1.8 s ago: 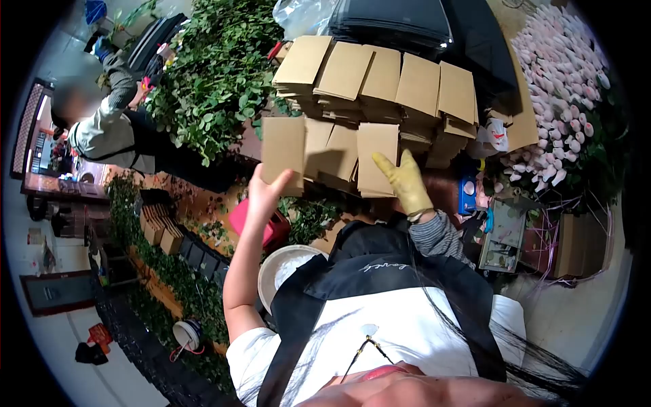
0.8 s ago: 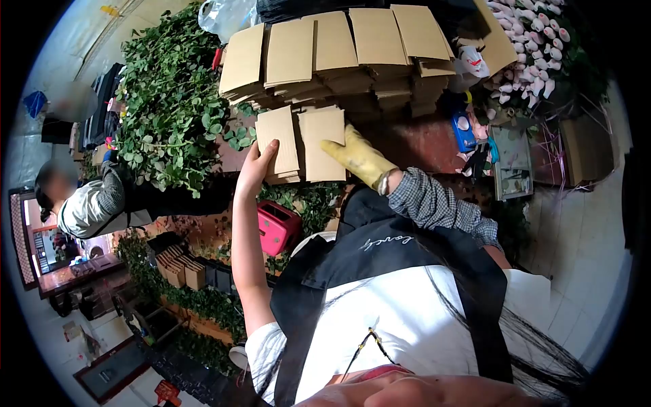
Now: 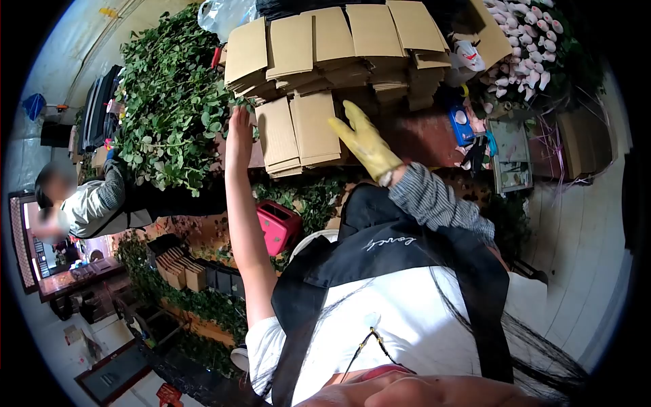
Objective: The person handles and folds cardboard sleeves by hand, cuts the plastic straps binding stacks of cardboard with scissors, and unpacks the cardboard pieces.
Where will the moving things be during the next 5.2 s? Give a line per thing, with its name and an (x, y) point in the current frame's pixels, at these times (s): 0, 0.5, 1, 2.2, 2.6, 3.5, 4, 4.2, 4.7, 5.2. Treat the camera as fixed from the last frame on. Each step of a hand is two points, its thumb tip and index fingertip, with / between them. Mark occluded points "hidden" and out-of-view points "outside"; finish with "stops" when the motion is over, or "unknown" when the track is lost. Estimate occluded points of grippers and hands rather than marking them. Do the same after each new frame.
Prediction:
stack of brown cardboard sleeves: hidden hidden hidden (574, 144) (576, 143) (584, 141) (580, 144) (586, 151) (595, 168) (578, 209)
left hand: (234, 111)/(242, 104) (233, 142)/(232, 134) (373, 172)/(364, 169) (566, 137)/(574, 131) (567, 130)/(573, 133) (578, 131)/(581, 126) (572, 133)/(576, 133) (580, 143)/(583, 143) (598, 167)/(591, 157) (579, 216)/(571, 202)
right hand: (332, 121)/(347, 107) (363, 141)/(364, 131) (511, 211)/(508, 196) (569, 161)/(576, 152) (572, 162)/(579, 151) (588, 156)/(590, 149) (582, 156)/(583, 149) (587, 165)/(588, 157) (600, 178)/(595, 172) (582, 172)/(570, 167)

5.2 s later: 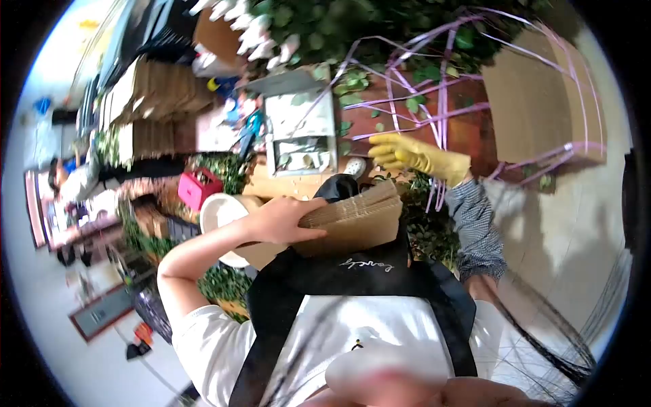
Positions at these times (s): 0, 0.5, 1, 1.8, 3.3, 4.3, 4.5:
stack of brown cardboard sleeves: (336, 224) (223, 263) (163, 268) (146, 229) (112, 170) (110, 176) (117, 184)
stack of folded cardboard sleeves: hidden hidden (141, 220) (136, 199) (111, 152) stops
left hand: (323, 237)/(324, 207) (221, 274)/(222, 263) (152, 260)/(155, 255) (140, 213)/(146, 211) (103, 172)/(110, 152) (102, 174)/(103, 163) (111, 187)/(119, 174)
right hand: (394, 154)/(370, 146) (219, 250)/(213, 225) (141, 224)/(145, 208) (133, 200)/(139, 195) (107, 152)/(119, 140) (119, 179)/(124, 168) (109, 183)/(117, 173)

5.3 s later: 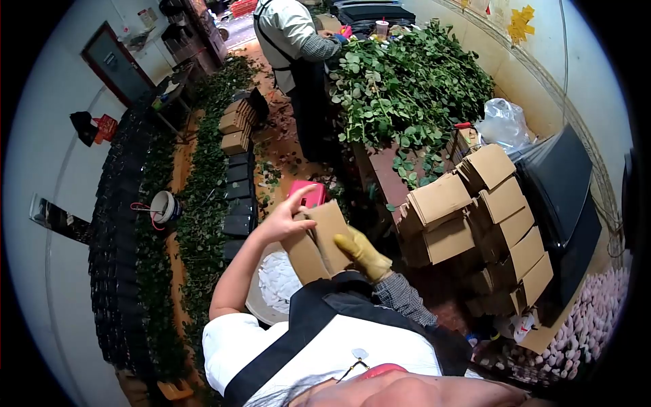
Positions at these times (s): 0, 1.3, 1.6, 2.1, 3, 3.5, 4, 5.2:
stack of brown cardboard sleeves: (317, 242) (361, 237) (424, 257) (461, 249) (459, 233) stops
left hand: (315, 227)/(312, 187) (354, 236)/(344, 206) (405, 237)/(402, 192) (456, 195)/(452, 190) (419, 174)/(429, 187) (406, 239)/(411, 228) outside outside
right hand: (338, 236)/(329, 225) (367, 263)/(387, 225) (427, 273)/(435, 243) (458, 271)/(467, 245) (407, 255)/(416, 248) (435, 288)/(446, 282) outside unknown

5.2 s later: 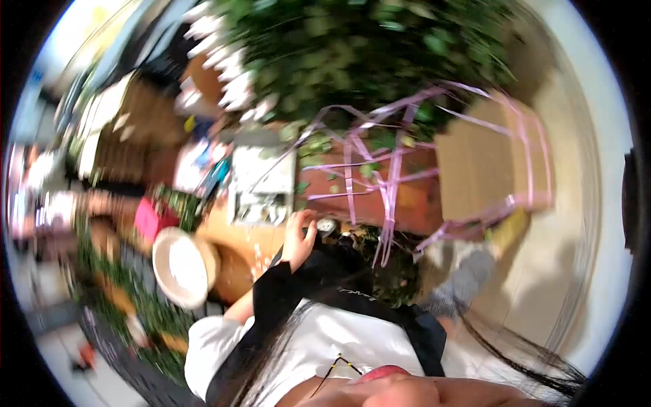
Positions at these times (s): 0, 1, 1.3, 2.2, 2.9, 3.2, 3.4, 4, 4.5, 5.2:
large bundle of flat cardboard: (495, 161) (507, 164) (497, 173) (378, 187) (376, 173) stops
blue-handled scissors: (219, 173) (219, 173) (219, 173) (219, 173) (191, 164) (202, 215) (245, 254) (289, 260) (302, 275) (310, 259)
pink plastic straps: (521, 137) (523, 145) (520, 156) (359, 158) (401, 147) stops
left hand: (315, 224)/(313, 215) (491, 153)/(471, 141) (488, 168)/(467, 152) (257, 181)/(256, 159) (186, 173)/(187, 169) (195, 218)/(198, 203) (226, 263)/(226, 243) (283, 283)/(290, 250) (285, 291)/(297, 264) (269, 235)/(275, 220)
right hand: (513, 203)/(515, 198) (551, 209)/(549, 204) (533, 224)/(535, 219) (380, 247)/(394, 238) (312, 251)/(326, 238) (263, 237)/(290, 211) (264, 259)/(281, 223) (288, 273)/(302, 259) (281, 286)/(303, 255) (310, 271)/(321, 235)

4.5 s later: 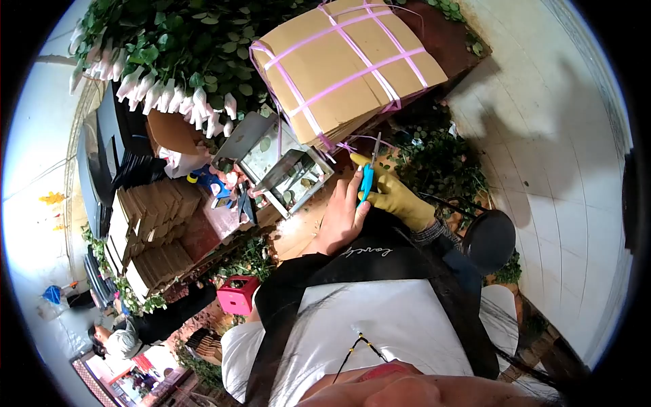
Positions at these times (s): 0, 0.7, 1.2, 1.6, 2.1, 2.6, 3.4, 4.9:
blue-handled scissors: (368, 175) (362, 158) (390, 175) (396, 148) (423, 138) (426, 132) (352, 184) (307, 170)
pink plastic straps: (338, 28) (338, 28) (338, 28) (338, 28) (338, 28) (338, 28) (338, 28) (315, 72)
left hand: (369, 204)/(357, 173) (315, 175)/(310, 161) (291, 162)/(281, 146) (342, 104)/(336, 79) (340, 100)/(338, 80) (277, 132)/(274, 121) (334, 146)/(330, 144) (338, 171)/(340, 167)
right hand: (360, 197)/(353, 158) (372, 168)/(351, 132) (393, 188)/(372, 158) (398, 161)/(374, 137) (425, 140)/(398, 125) (440, 132)/(407, 122) (344, 201)/(352, 170) (296, 180)/(317, 147)

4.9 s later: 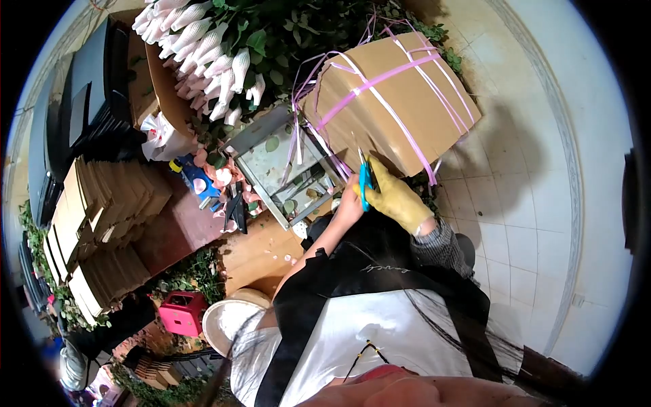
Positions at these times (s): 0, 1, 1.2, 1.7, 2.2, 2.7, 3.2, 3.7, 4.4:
blue-handled scissors: (363, 178) (348, 144) (342, 140) (349, 142) (350, 139) (368, 166) (382, 159) (372, 154) (227, 245)
pink plastic straps: (366, 85) (365, 85) (366, 84) (369, 88) (368, 84) (369, 95) (378, 93) (374, 90) (370, 88)
left hand: (365, 185)/(364, 182) (359, 187)/(358, 187) (358, 188)/(358, 187) (347, 193)/(348, 192) (339, 194)/(341, 194) (344, 136)/(330, 116) (345, 135)/(347, 142) (338, 149)/(341, 153) (241, 237)/(230, 235)
right hand: (357, 187)/(371, 158) (341, 149)/(359, 142) (337, 143)/(355, 136) (345, 142)/(351, 146) (343, 135)/(342, 139) (362, 170)/(363, 154) (379, 167)/(371, 152) (367, 161)/(364, 148) (325, 234)/(314, 198)

